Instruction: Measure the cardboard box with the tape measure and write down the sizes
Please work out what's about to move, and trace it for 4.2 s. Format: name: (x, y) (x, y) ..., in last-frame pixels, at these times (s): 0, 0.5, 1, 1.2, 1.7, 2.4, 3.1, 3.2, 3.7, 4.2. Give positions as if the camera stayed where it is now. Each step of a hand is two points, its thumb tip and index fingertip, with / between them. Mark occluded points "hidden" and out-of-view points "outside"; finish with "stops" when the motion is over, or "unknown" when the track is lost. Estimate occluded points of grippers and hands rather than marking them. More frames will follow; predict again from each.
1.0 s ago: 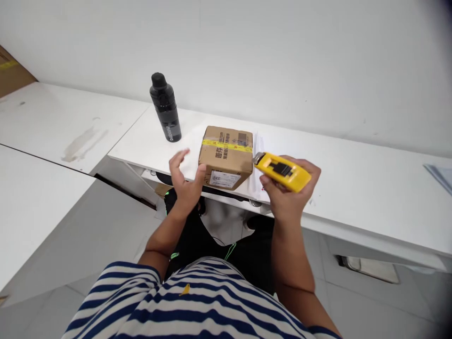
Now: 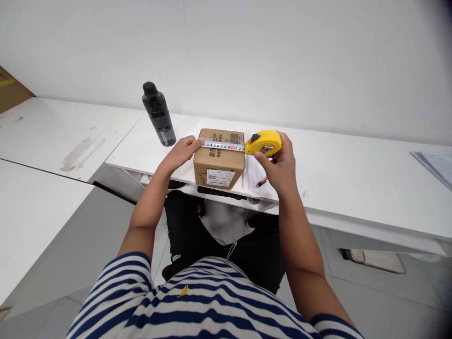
yellow tape measure: (264, 144) (277, 233) (239, 217) (253, 215) (251, 208) (252, 209) (250, 210) stops
red and black pen: (262, 182) (262, 182) (262, 182) (267, 176) (285, 183) (282, 181) stops
left hand: (205, 139)/(192, 149) (235, 256)/(240, 220) (248, 234)/(238, 210) (255, 226)/(247, 208) (253, 218)/(246, 206) (252, 218)/(247, 207) (251, 218)/(245, 207) stops
right hand: (253, 155)/(271, 131) (273, 225)/(280, 227) (277, 188)/(278, 173) (282, 173)/(272, 165) (266, 171)/(259, 184) (258, 177)/(263, 188) (258, 176)/(268, 188) stops

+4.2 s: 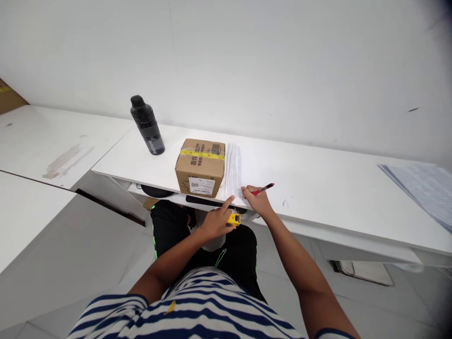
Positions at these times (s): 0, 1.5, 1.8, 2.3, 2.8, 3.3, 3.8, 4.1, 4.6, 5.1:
yellow tape measure: (234, 219) (246, 231) (237, 204) (244, 165) (240, 157) (202, 189) (219, 183) (231, 181) (207, 149) (202, 157)
cardboard box with yellow tape: (201, 167) (201, 167) (201, 167) (201, 167) (201, 167) (201, 167) (201, 167) (203, 169) (187, 173) (187, 173)
red and black pen: (260, 190) (248, 175) stops
right hand: (242, 188)/(251, 199) (250, 244)/(247, 212) (222, 221)/(238, 196) (234, 179)/(236, 161) (230, 165)/(237, 157) (196, 196)/(212, 170) (206, 189)/(221, 167) (220, 187)/(235, 168) (202, 156)/(210, 148) (198, 170)/(209, 147)

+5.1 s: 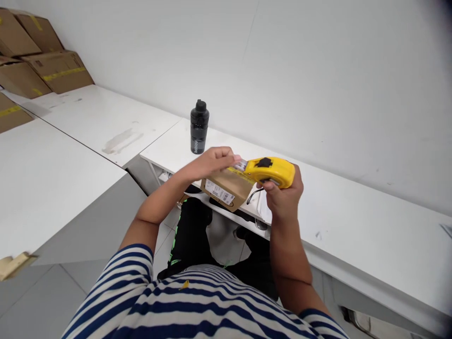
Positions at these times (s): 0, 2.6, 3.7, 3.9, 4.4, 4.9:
yellow tape measure: (270, 171) (342, 191) stops
red and black pen: (285, 192) (285, 192) (326, 190) (315, 186) stops
left hand: (240, 154)/(225, 164) (211, 222)/(211, 224) (281, 201)/(278, 187) stops
right hand: (262, 182)/(271, 161) (314, 192)/(318, 185) (310, 178)/(301, 183) (293, 181)/(297, 187) stops

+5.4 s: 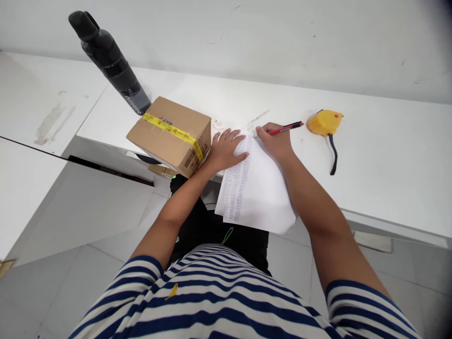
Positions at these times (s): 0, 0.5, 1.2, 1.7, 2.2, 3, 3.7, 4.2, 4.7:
yellow tape measure: (325, 122) (325, 122) (325, 122) (316, 123) (361, 79) (216, 131) (213, 141) stops
cardboard box with yellow tape: (170, 136) (170, 136) (170, 136) (170, 136) (172, 140) (123, 170) stops
red and black pen: (281, 129) (281, 128) (281, 135) (261, 147) stops
left hand: (247, 154)/(245, 137) (246, 153)/(244, 137) (250, 154)/(239, 133) (234, 167)/(228, 140) (165, 150)/(146, 133) (183, 121)/(177, 153) (149, 119)/(148, 127) (146, 114)/(153, 124) (150, 117)/(156, 128)
right hand: (256, 128)/(262, 137) (258, 128)/(263, 136) (267, 127)/(266, 132) (311, 117)/(343, 102) (394, 51)/(348, 67) (230, 126)/(221, 100) (214, 147)/(206, 126) (203, 155)/(206, 130) (204, 154)/(205, 129)

